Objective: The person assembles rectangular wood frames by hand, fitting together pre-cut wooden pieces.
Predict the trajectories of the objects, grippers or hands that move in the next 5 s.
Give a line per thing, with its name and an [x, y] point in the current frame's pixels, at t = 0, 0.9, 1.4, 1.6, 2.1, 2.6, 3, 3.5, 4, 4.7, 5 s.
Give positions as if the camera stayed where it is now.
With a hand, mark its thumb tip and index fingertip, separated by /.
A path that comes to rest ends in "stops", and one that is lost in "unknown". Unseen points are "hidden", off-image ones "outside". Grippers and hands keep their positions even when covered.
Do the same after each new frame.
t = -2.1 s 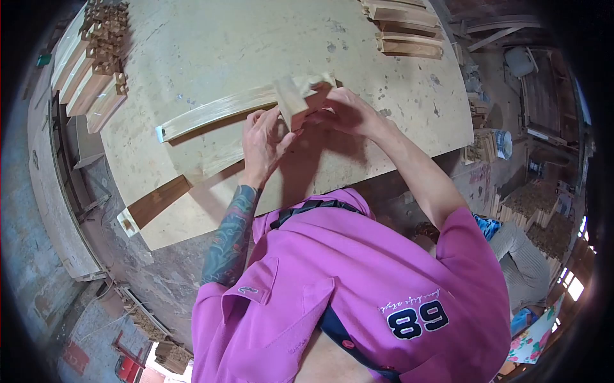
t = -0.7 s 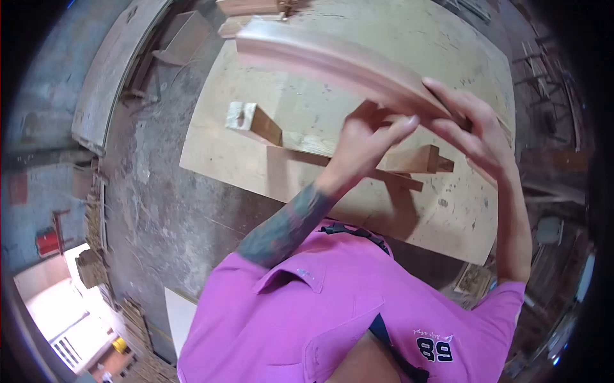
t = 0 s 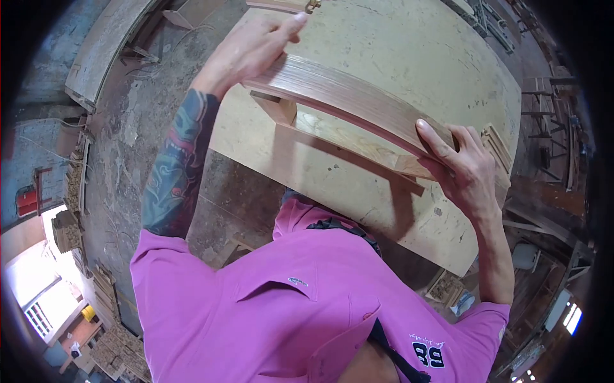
long wooden rail with mortises: [350, 102] [360, 116] [436, 155] [437, 154] [457, 168] [478, 178] [372, 197] [369, 97] [409, 7] stops
long wooden rail with mortises: [347, 140] [347, 140] [347, 140] [347, 140] [347, 140] [347, 140] [374, 142] [438, 99] [463, 43] stops
wide wooden crosspiece with tenons: [278, 108] [278, 108] [278, 108] [278, 108] [278, 108] [278, 108] [295, 114] [384, 39] outside stops
pair of short wooden slats: [413, 167] hidden hidden hidden [424, 176] [485, 205] [430, 199] [418, 145] [435, 36] stops
left hand: [305, 17]/[290, 41] [317, 18]/[300, 45] [402, 56]/[372, 27] [490, 208]/[494, 161] [490, 205]/[480, 165] [402, 6]/[380, 3] [312, 202]/[298, 155] [327, 85]/[320, 62] unknown
right hand: [426, 162]/[419, 126] [438, 169]/[431, 134] [515, 208]/[528, 193] [438, 190]/[440, 181] [448, 184]/[449, 170] [529, 152]/[556, 135] [396, 253]/[442, 199] [377, 166]/[410, 158] [395, 87]/[403, 83] [327, 237]/[325, 235] [289, 326]/[293, 328]

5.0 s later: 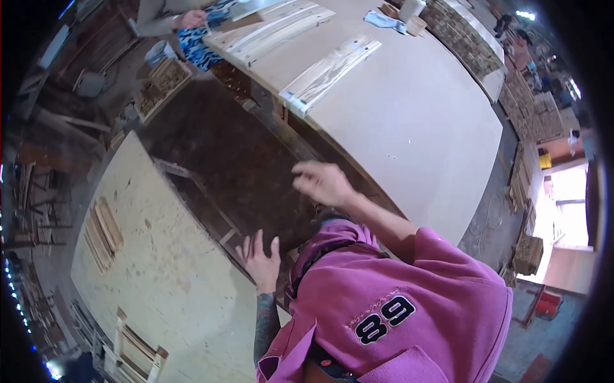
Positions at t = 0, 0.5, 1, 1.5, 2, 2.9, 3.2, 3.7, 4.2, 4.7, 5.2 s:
long pale wooden rail with mortises: [337, 77] [329, 90] [296, 122] [201, 286] [194, 335] [207, 315] stops
long pale wooden rail with mortises: [325, 67] [318, 79] [283, 111] [191, 289] [186, 340] [195, 317] stops
wide wooden crosspiece with tenons: outside outside outside outside outside outside outside [192, 357] [232, 362] [234, 375] [242, 374]
left hand: [274, 240]/[258, 231] [287, 104]/[281, 113] [228, 157]/[238, 152] [228, 366]/[221, 345] outside/[231, 378] outside outside [273, 366]/[262, 378] outside outside [283, 346]/[282, 342]
right hand: [299, 181]/[297, 171] [366, 32]/[375, 34] [327, 57]/[340, 62] [152, 246]/[153, 223] [128, 307]/[133, 297] [182, 229]/[164, 233] [196, 314]/[200, 310] [216, 367]/[210, 364] [250, 361]/[243, 363] [249, 364]/[247, 365] [138, 280]/[131, 275]

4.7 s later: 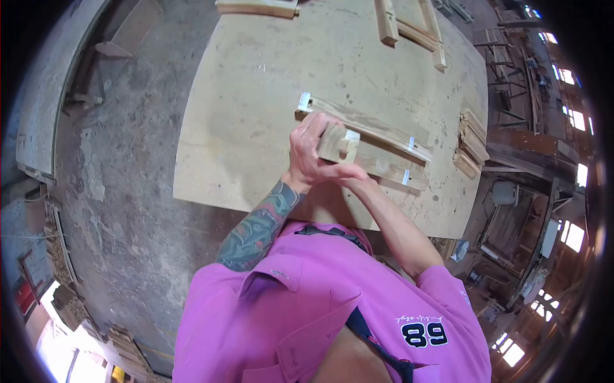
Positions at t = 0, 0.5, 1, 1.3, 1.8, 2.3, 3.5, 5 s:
long pale wooden rail with mortises: [366, 125] [366, 125] [366, 125] [366, 125] [366, 125] [366, 125] [366, 125] [417, 130]
wide wooden crosspiece with tenons: [339, 145] [326, 149] stops
pair of short wooden slats: [467, 164] [467, 164] [452, 170] [443, 191] [437, 210] [435, 198] [429, 191] [433, 183]
left hand: [366, 174]/[336, 133] [274, 191]/[272, 182] [450, 191]/[446, 179] [454, 197]/[434, 195] [435, 200]/[453, 181] [438, 196]/[430, 187] [419, 191]/[433, 171] [312, 182]/[292, 141]
right hand: [315, 159]/[313, 147] [444, 161]/[449, 156] [464, 174]/[462, 166] [457, 195]/[457, 187] [448, 207]/[454, 202] [451, 194]/[459, 185] [433, 189]/[436, 180] [479, 200]/[492, 178]

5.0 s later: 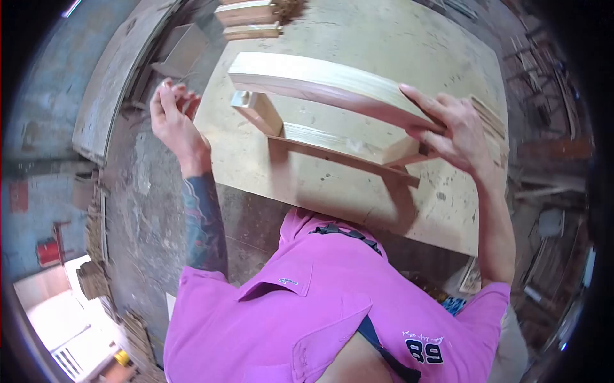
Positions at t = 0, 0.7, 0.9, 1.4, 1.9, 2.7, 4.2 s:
long pale wooden rail with mortises: [345, 88] [322, 108] [333, 111] [377, 117] [386, 126] [384, 122] [366, 124]
pair of short wooden slats: [405, 152] [405, 152] [406, 156] [409, 166] [410, 169] [412, 173] [404, 181]
left hand: [164, 88]/[171, 80] [270, 35]/[263, 57] [263, 43]/[252, 60] [457, 170]/[457, 130] [453, 173]/[455, 140] [447, 178]/[442, 145] [432, 141]/[457, 131]
right hand: [416, 130]/[405, 87] [392, 135]/[376, 93] [393, 142]/[377, 98] [423, 164]/[427, 148] [424, 166]/[426, 151] [416, 166]/[419, 157] [533, 185]/[536, 175]

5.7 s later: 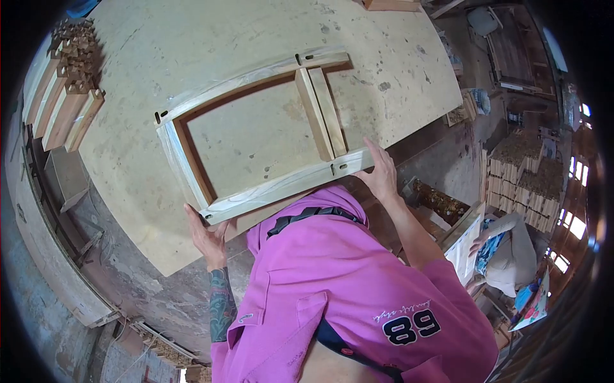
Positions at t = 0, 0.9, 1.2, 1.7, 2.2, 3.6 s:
long pale wooden rail with mortises: [249, 79] [230, 58] [219, 28] outside outside outside
long pale wooden rail with mortises: [290, 185] [221, 8] [251, 65] [239, 47] outside outside
wide wooden crosspiece with tenons: [184, 165] [143, 96] [142, 77] [143, 50] outside outside
pair of short wooden slats: [321, 113] [292, 12] [281, 6] outside outside outside
left hand: [229, 219]/[186, 203] [129, 39]/[95, 49] [164, 129]/[121, 112] [168, 69]/[146, 58] [318, 163]/[294, 133] outside

